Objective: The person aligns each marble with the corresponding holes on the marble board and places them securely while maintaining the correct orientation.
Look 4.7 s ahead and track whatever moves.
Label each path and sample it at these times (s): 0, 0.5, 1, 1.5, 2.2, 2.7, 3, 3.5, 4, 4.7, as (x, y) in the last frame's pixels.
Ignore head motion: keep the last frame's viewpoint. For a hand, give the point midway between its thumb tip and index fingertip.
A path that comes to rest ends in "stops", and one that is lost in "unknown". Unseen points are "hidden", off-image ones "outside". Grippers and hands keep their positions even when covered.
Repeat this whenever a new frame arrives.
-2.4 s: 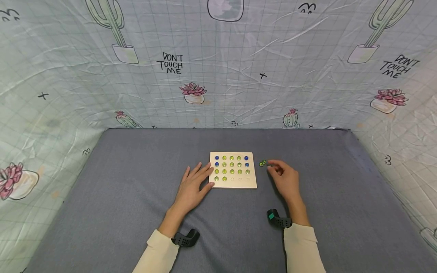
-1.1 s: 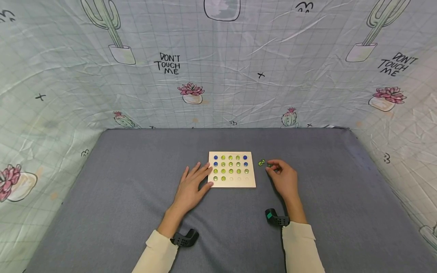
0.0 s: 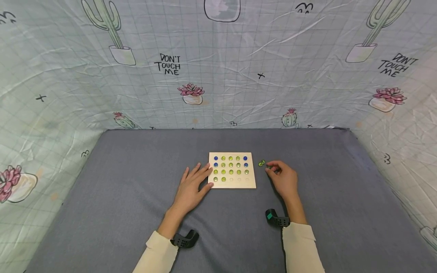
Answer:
green glass marble: (268, 167) (268, 167) (266, 168) (261, 166) (254, 168) (248, 168) (244, 169) (236, 173) (233, 175) (231, 178)
right hand: (266, 167) (266, 168) (265, 168) (259, 167) (252, 169) (245, 170) (241, 172) (233, 176) (230, 177) (228, 179)

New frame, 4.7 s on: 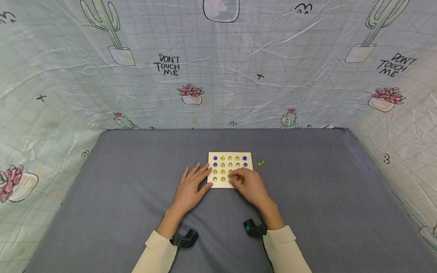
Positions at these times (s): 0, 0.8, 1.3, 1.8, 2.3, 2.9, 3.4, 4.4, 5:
right hand: (228, 179) (227, 180) (228, 179) (231, 175) (241, 170) (253, 166) (258, 166) stops

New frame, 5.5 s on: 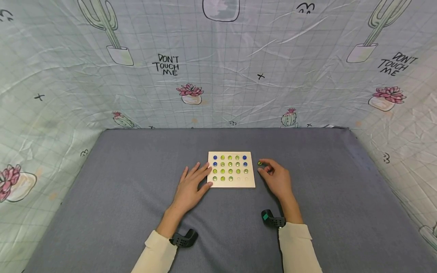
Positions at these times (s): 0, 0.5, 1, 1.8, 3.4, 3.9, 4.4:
yellow-green glass marble: (259, 164) (259, 164) (259, 166) (259, 168) (256, 168) (253, 170) (249, 172)
right hand: (258, 165) (258, 165) (257, 168) (257, 170) (255, 169) (251, 170) (247, 173)

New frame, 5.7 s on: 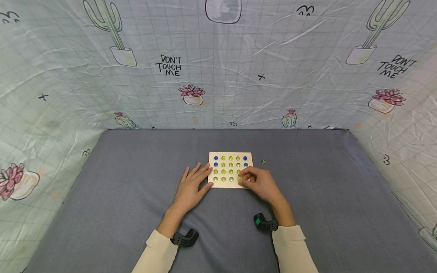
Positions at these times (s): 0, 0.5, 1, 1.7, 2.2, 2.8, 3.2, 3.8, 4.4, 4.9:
right hand: (238, 180) (238, 180) (238, 181) (238, 179) (243, 172) (256, 165) (261, 164) (262, 164) (261, 164) (260, 167)

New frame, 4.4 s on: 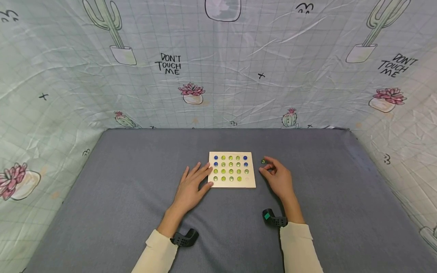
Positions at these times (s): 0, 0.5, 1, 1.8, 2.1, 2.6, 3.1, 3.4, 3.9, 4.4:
green glass marble: (263, 161) (262, 165) (261, 168) (260, 168) (260, 169) (261, 168) (256, 172) (252, 175) (249, 177) (247, 178)
right hand: (261, 163) (260, 166) (259, 168) (258, 171) (258, 170) (260, 169) (254, 173) (251, 177) (248, 179) (246, 180)

